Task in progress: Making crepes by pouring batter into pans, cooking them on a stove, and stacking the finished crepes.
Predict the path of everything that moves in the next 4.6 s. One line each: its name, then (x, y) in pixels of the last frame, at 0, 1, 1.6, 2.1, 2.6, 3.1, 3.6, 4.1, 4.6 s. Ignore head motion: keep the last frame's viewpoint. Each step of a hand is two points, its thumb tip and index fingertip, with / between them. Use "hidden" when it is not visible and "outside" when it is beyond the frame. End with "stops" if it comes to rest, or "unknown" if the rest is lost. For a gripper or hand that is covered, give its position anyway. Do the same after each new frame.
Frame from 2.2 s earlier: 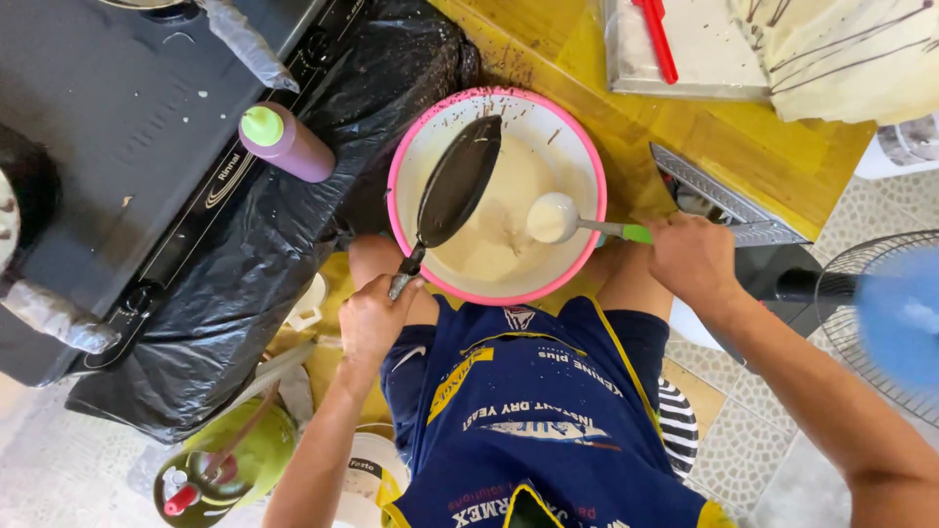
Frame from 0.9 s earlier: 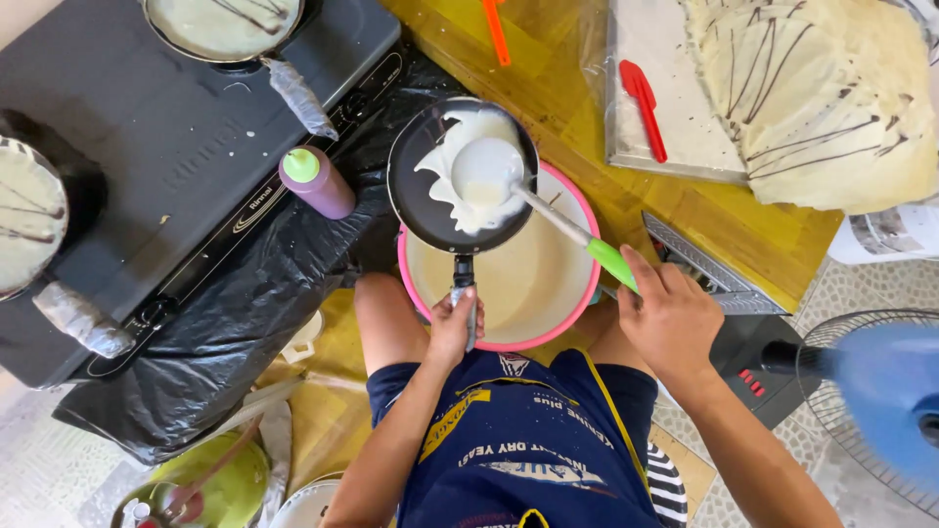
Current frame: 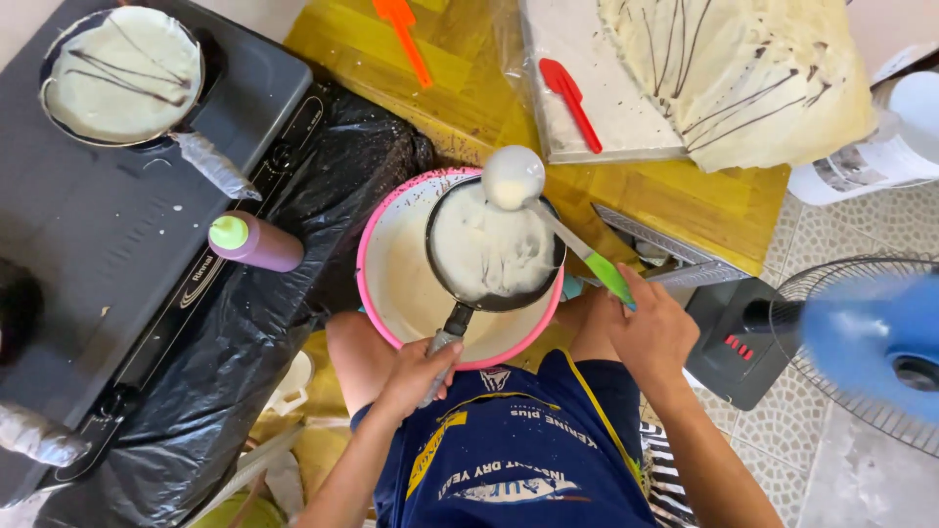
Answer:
small black frying pan with wrapped handle: (494, 243) (481, 260) (456, 253) (460, 270) (441, 247) (393, 171) (139, 84) stops
small black frying pan with wrapped handle: (123, 76) (123, 76) (123, 76) (123, 76) (123, 76) (80, 69) outside (737, 5) (708, 35)
metal ladle with green handle: (560, 229) (545, 239) (563, 256) (531, 310) (525, 316) (533, 321) stops
thin crepe with chocolate lines: (123, 76) (123, 76) (123, 76) (123, 76) (123, 76) (123, 76) (427, 9) (731, 14) (714, 19)
left hand: (462, 344)/(456, 363) (455, 344)/(452, 364) (423, 349)/(405, 357) (394, 356)/(386, 357) (426, 341)/(405, 352) (402, 281)/(403, 305) (221, 127)/(247, 141) (292, 207)/(357, 198) (397, 302)/(435, 315)
right hand: (613, 295)/(621, 266) (589, 295)/(599, 273) (602, 304)/(610, 286) (556, 334)/(552, 324) (528, 303)/(525, 277) (184, 135)/(198, 154) (537, 136)/(501, 129) (706, 171)/(734, 142) (744, 159)/(754, 115)

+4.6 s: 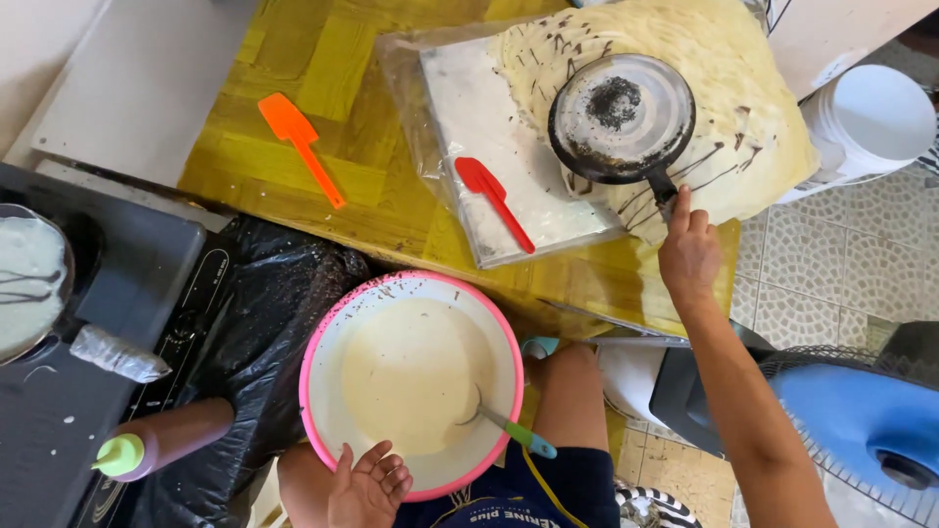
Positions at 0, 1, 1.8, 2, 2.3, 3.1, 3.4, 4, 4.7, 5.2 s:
small black frying pan with wrapped handle: (622, 119) (432, 107) outside outside outside (386, 181) (276, 338) (507, 392) (663, 453) (485, 391)
thin crepe with chocolate lines: (621, 118) (585, 137) (586, 141) (594, 136) (616, 121) (539, 236) stops
left hand: (345, 444)/(389, 446) (522, 234)/(501, 228) (578, 121)/(568, 97) (578, 131)/(574, 104) (616, 95)/(613, 52) (404, 368)/(392, 376) outside outside outside outside
right hand: (687, 230)/(688, 188) (512, 229)/(496, 263) (604, 134)/(607, 127) (618, 145)/(622, 132) (651, 105)/(660, 91) (561, 263)/(547, 243) (460, 323)/(432, 291) (650, 462)/(642, 444) (666, 518)/(652, 520) (646, 526)/(670, 504)

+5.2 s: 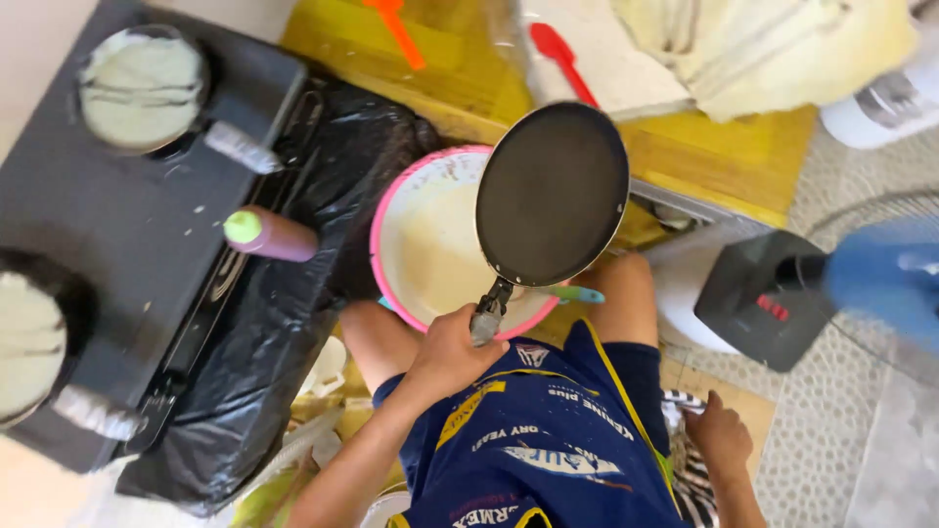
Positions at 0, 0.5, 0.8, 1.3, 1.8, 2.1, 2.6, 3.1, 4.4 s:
small black frying pan with wrapped handle: (553, 194) (166, 394) (292, 313) (483, 271) (501, 260) (459, 241) (88, 341) (412, 241) (405, 204)
metal ladle with green handle: (562, 292) (562, 292) (562, 292) (562, 292) (562, 292) (562, 292) (549, 290) (536, 288) (461, 175)
chocolate squeeze bottle with green cap: (271, 235) (272, 235) (370, 226) (563, 293) (576, 262) (554, 237) (277, 232) stops
left hand: (507, 343)/(481, 337) (306, 469)/(304, 479) (366, 410)/(353, 426) (465, 355)/(451, 364) (480, 366)/(463, 364) (447, 360)/(431, 363) (277, 404)/(269, 433) (430, 354)/(407, 368) (417, 301)/(426, 318)
right hand: (680, 400)/(706, 388) (274, 271)/(289, 194) (353, 242)/(367, 184) (527, 323)/(545, 261) (549, 294)/(568, 249) (508, 247)/(546, 202) (263, 267)/(272, 202) (595, 288)/(596, 291) (583, 208)/(560, 178)

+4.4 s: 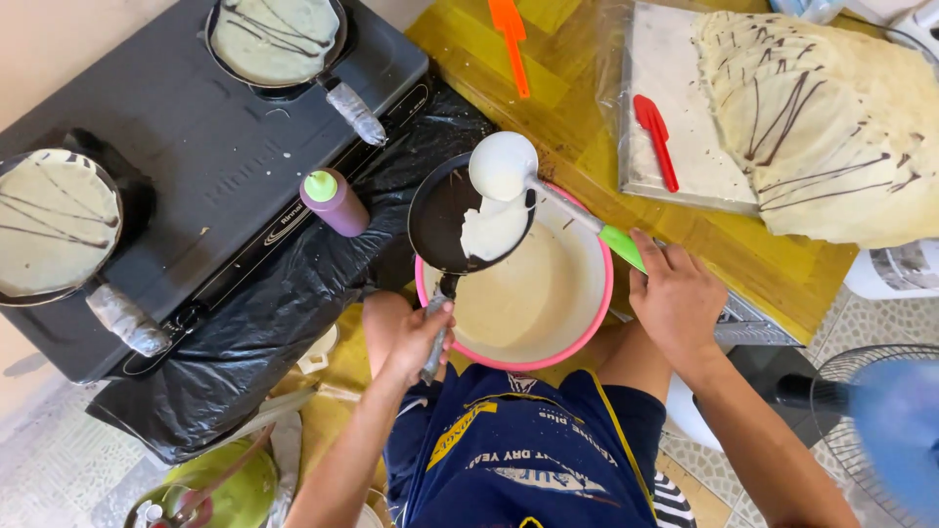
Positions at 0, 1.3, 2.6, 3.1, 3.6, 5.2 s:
small black frying pan with wrapped handle: (471, 213) (566, 241) (520, 272) (515, 254) (383, 167) hidden
small black frying pan with wrapped handle: (51, 226) (51, 226) (51, 226) (51, 226) (9, 217) (846, 98)
metal ladle with green handle: (560, 204) (604, 235) (557, 338) hidden hidden (584, 350)
left hand: (452, 306)/(454, 325) (517, 333)/(502, 346) (423, 327)/(430, 332) (458, 334)/(456, 339) (368, 302)/(375, 307) (355, 317)/(316, 304)
right hand: (644, 268)/(636, 235) (663, 306)/(668, 277) (591, 364)/(582, 341) (423, 340)/(415, 320) (55, 300)/(75, 313) (824, 230)/(867, 191)

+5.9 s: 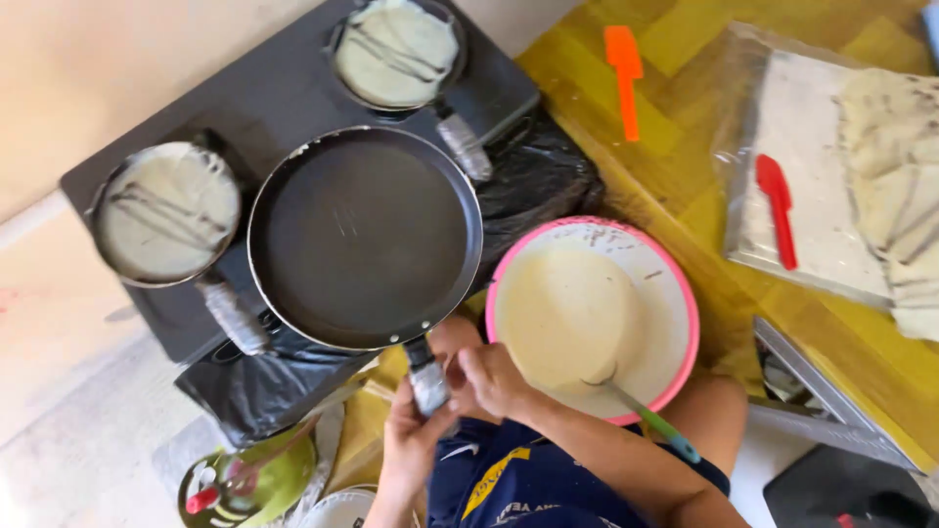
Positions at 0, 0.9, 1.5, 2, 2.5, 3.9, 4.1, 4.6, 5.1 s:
small black frying pan with wrapped handle: (365, 238) (619, 351) (611, 306) (311, 294) (544, 309) (563, 247) (602, 245) (637, 316) (670, 316)
metal ladle with green handle: (640, 411) (640, 411) (640, 411) (637, 391) (635, 372) (654, 305) (650, 325) (691, 321) (739, 320)
chocolate squeeze bottle with green cap: hidden (691, 366) (735, 362) (431, 233) (411, 240) stops
left hand: (456, 404)/(432, 368) (558, 430)/(536, 421) (552, 411)/(539, 411) (387, 436)/(377, 439) (495, 395)/(477, 397) (544, 358)/(552, 367) (567, 338)/(573, 355) (574, 381)/(555, 388) (586, 400)/(575, 408)
right hand: (475, 334)/(463, 362) (668, 385)/(690, 346) (693, 357)/(736, 327) (418, 258)/(443, 214) (687, 401)/(683, 406) (732, 380)/(725, 350) (718, 401)/(717, 368) (720, 396)/(731, 370) (766, 403)/(793, 378)

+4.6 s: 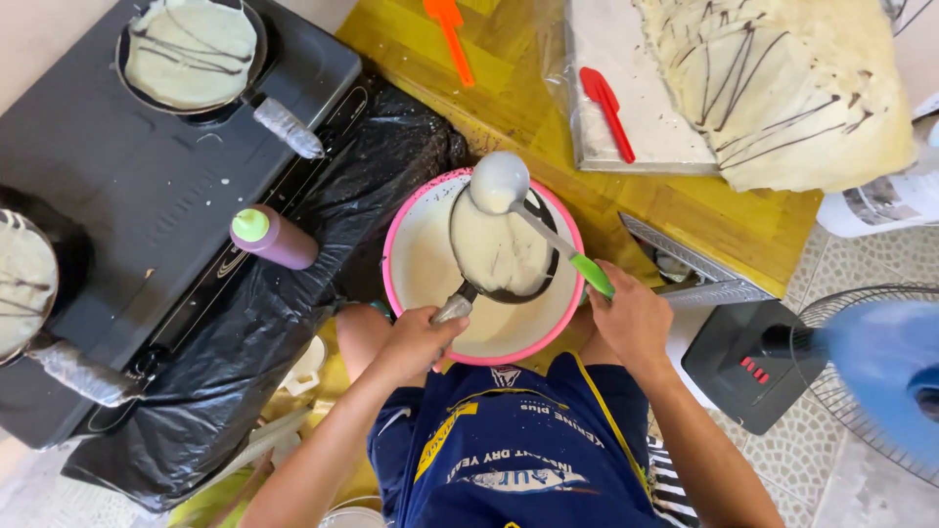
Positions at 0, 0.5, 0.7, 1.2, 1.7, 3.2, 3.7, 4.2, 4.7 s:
small black frying pan with wrapped handle: (191, 53) (191, 53) (191, 53) (191, 53) (191, 53) (797, 97) (791, 67) (345, 113) (78, 359)
small black frying pan with wrapped handle: (503, 242) (525, 231) (527, 233) (485, 232) (465, 235) (190, 56) stops
metal ladle with green handle: (544, 230) (569, 213) (575, 203) (545, 301) (537, 317) (558, 321) stops
left hand: (464, 320)/(453, 333) (475, 332)/(471, 344) (473, 332)/(469, 346) (412, 323)/(395, 311) (419, 327)/(401, 312) (236, 137)/(256, 140) (229, 141)/(265, 146) (478, 298)/(450, 261) (263, 465)/(272, 491)
right hand: (593, 289)/(598, 264) (620, 280)/(635, 251) (624, 278)/(640, 249) (585, 323)/(583, 309) (575, 339)/(569, 331) (731, 245)/(730, 239) (777, 200)/(810, 162) (474, 253)/(434, 286) (255, 258)/(290, 205)

